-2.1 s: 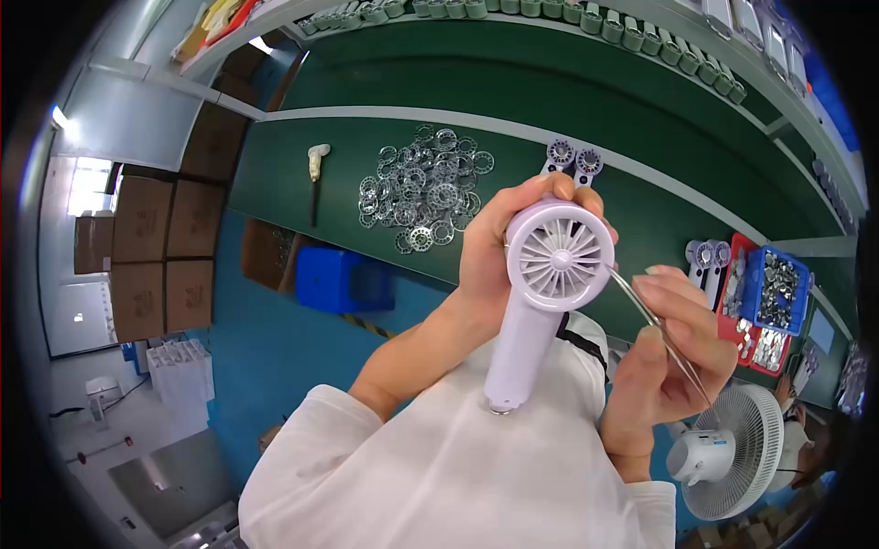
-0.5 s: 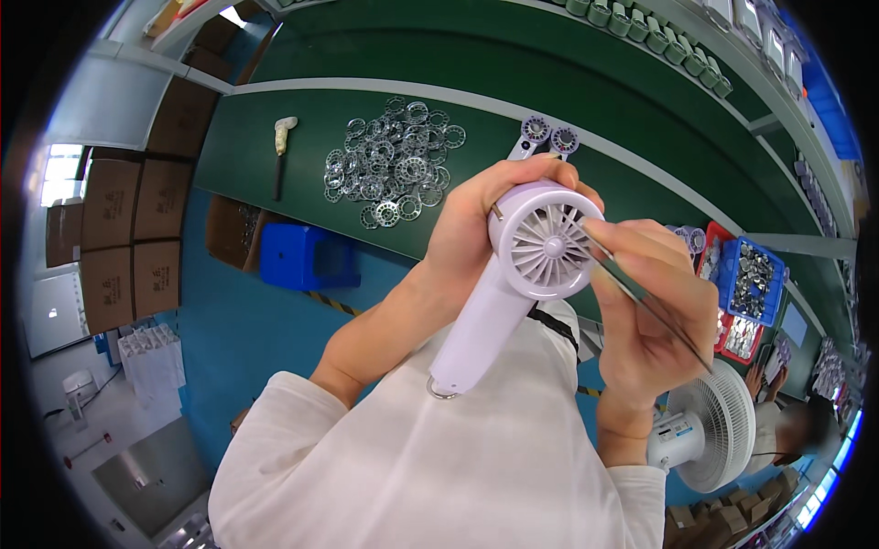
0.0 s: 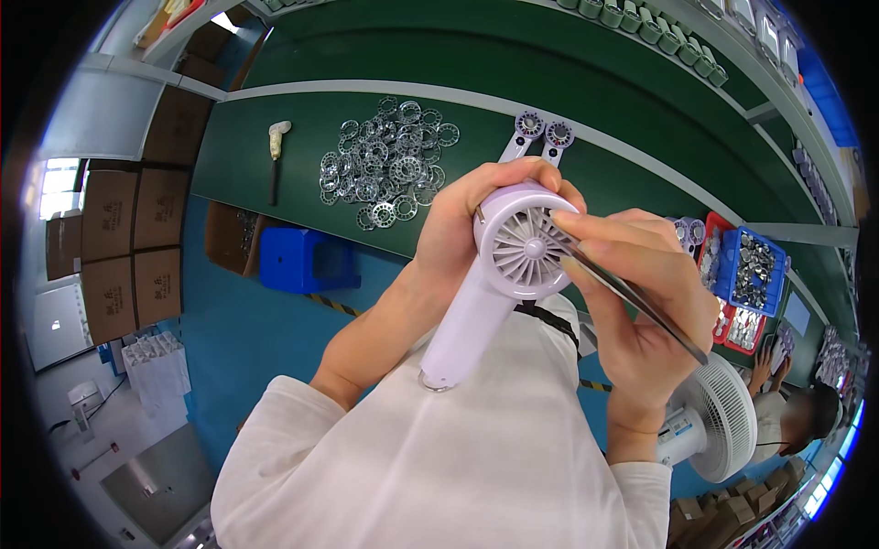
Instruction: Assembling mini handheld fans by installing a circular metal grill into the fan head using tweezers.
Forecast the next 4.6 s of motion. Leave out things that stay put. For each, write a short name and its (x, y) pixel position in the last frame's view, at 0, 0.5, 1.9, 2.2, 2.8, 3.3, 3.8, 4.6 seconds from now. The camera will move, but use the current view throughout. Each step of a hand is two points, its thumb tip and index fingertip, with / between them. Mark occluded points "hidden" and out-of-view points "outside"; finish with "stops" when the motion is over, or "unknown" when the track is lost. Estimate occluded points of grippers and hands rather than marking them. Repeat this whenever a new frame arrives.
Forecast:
lavender handheld fan: (497, 283) (498, 274) (499, 277) (500, 273) (503, 273) (502, 274) (497, 258) (499, 304)
metal tweezers: (637, 299) (627, 274) (609, 301) (598, 293) (596, 303) (591, 293) (585, 290) (610, 312)
left hand: (518, 156)/(549, 183) (522, 151)/(552, 181) (524, 159)/(553, 186) (525, 156)/(553, 183) (524, 157)/(557, 180) (517, 159)/(551, 180) (508, 146)/(542, 167) (520, 191)/(551, 215)
right hand: (565, 268)/(594, 247) (575, 246)/(584, 237) (555, 273)/(575, 259) (555, 268)/(567, 254) (554, 270)/(568, 255) (555, 258)/(551, 252) (543, 257)/(553, 241) (553, 286)/(563, 280)

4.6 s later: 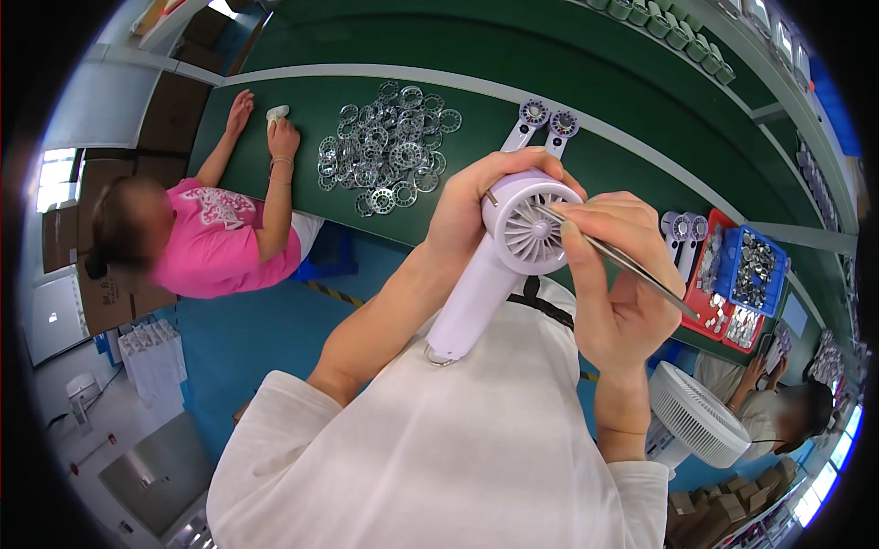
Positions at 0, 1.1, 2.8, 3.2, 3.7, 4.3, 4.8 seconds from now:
lavender handheld fan: (499, 265) (502, 246) (487, 250) (496, 260) (509, 254) (480, 254) (487, 258)
metal tweezers: (622, 261) (616, 249) (554, 249) (561, 256) (570, 238) (529, 251) (549, 254)
left hand: (523, 147)/(555, 172) (529, 133)/(562, 162) (496, 145)/(521, 161) (501, 155)/(525, 172) (515, 155)/(538, 169) (485, 156)/(505, 173) (497, 165)/(529, 179)
right hand: (559, 235)/(571, 221) (558, 223)/(567, 205) (515, 215)/(514, 203) (519, 228)/(518, 214) (531, 219)/(530, 205) (502, 245)/(501, 220) (521, 237)/(509, 217)

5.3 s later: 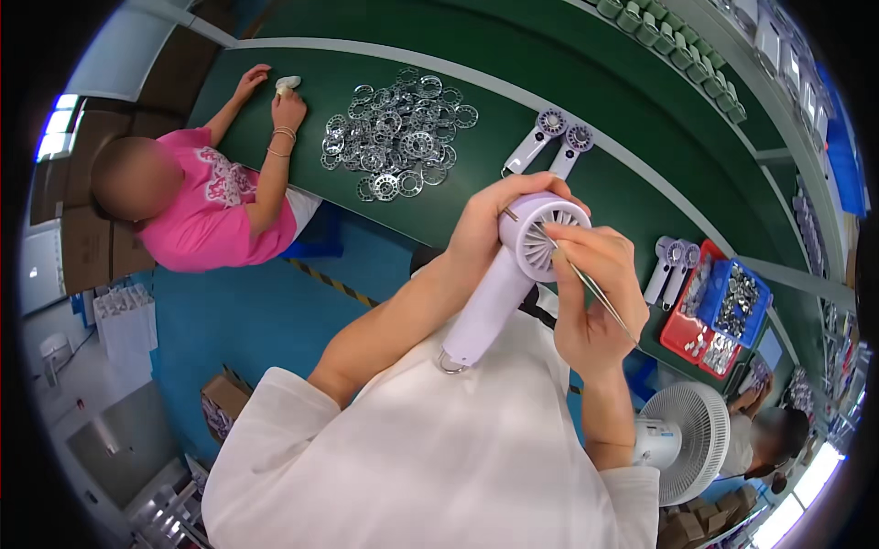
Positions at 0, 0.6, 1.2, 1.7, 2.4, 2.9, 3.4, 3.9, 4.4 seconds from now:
metal tweezers: (593, 287) (627, 306) (627, 298) (618, 294) (603, 301) (599, 309) (624, 308) (625, 302) (620, 279)
left hand: (536, 170)/(559, 196) (543, 163)/(567, 193) (558, 168)/(580, 193) (556, 168)/(576, 190) (549, 163)/(574, 189) (548, 165)/(570, 191) (541, 159)/(566, 194) (551, 165)/(577, 193) (555, 167)/(574, 187)
right hand: (552, 255)/(565, 246) (571, 272)/(597, 260) (571, 266)/(592, 250) (576, 255)/(581, 246) (570, 269)/(570, 255) (558, 273)/(572, 260) (576, 274)/(598, 264) (572, 266)/(594, 253) (580, 256)/(585, 241)

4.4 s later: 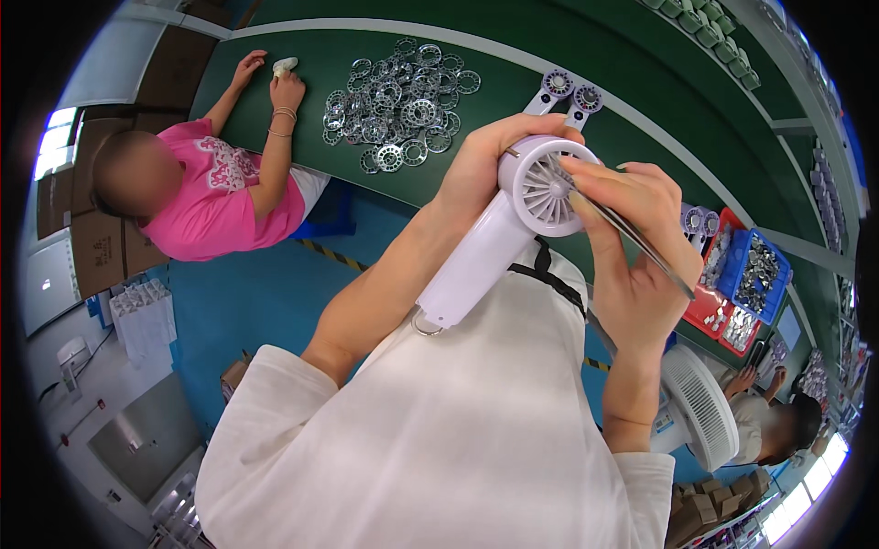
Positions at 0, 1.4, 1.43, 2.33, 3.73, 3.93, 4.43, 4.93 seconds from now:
lavender handheld fan: (504, 228) (504, 192) (503, 190) (503, 194) (505, 188) (503, 189) (507, 192) (503, 187)
metal tweezers: (628, 229) (645, 212) (652, 210) (623, 227) (639, 186) (651, 173) (643, 181) (631, 163)
left hand: (549, 113)/(573, 135) (538, 81)/(564, 100) (538, 79)/(564, 100) (539, 84)/(572, 111) (565, 86)/(584, 110) (564, 83)/(585, 110) (555, 86)/(581, 115) (538, 79)/(569, 104)
right hand: (580, 204)/(584, 186) (578, 170)/(588, 145) (584, 169)/(596, 143) (563, 188)/(575, 159) (581, 162)/(584, 138) (588, 159)/(590, 131) (585, 158)/(580, 131) (580, 146)/(568, 130)

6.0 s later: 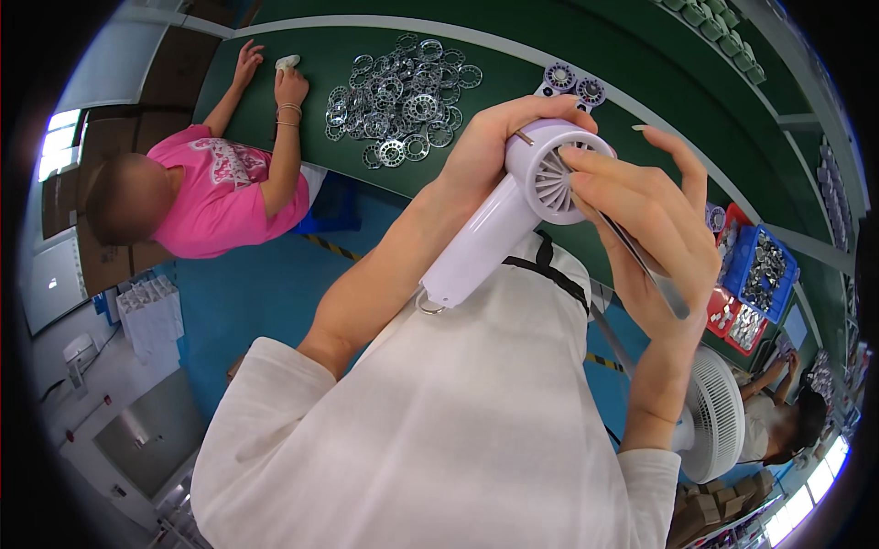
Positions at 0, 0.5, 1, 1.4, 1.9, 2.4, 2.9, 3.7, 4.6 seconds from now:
lavender handheld fan: (514, 210) (523, 253) (533, 297) (523, 361) (529, 369) (528, 358) (528, 344) (530, 316) (591, 238)
metal tweezers: (633, 247) (771, 363) (750, 386) (708, 450) (664, 454) (658, 454) (704, 446) (645, 244) (675, 285)
left hand: (562, 97)/(589, 125) (567, 118)/(600, 157) (595, 150)/(630, 205) (601, 216)/(639, 282) (614, 225)/(654, 279) (611, 223)/(642, 269) (592, 191)/(627, 246) (577, 158)/(613, 216) (635, 243)/(645, 167)
right hand: (587, 203)/(583, 183) (734, 403)/(762, 373) (730, 439)/(780, 409) (692, 471)/(713, 459) (628, 396)/(654, 420) (634, 392)/(644, 404) (686, 444)/(715, 437) (633, 238)/(635, 232) (578, 242)/(578, 217)

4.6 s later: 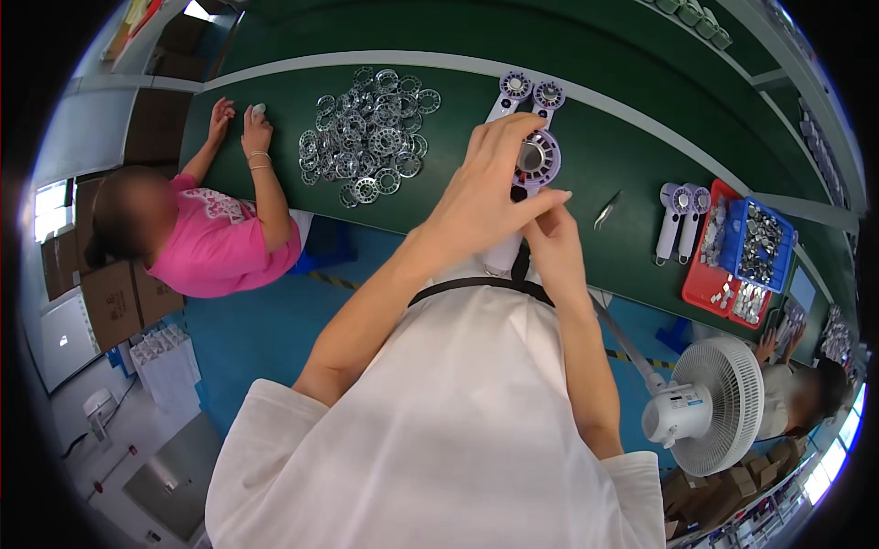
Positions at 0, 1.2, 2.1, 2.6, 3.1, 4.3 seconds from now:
lavender handheld fan: (519, 199) (533, 243) (524, 223) (584, 183) (582, 171) (587, 156)
left hand: (555, 189)/(537, 119) (538, 210)/(573, 155) (522, 181)/(542, 140) (434, 152)/(436, 160) (425, 213)/(422, 211) (391, 156)/(370, 134)
right hand: (515, 209)/(515, 189) (517, 262)/(519, 212) (514, 241)/(513, 199) (579, 182)/(577, 173) (580, 168)/(576, 164) (573, 153)/(590, 151)

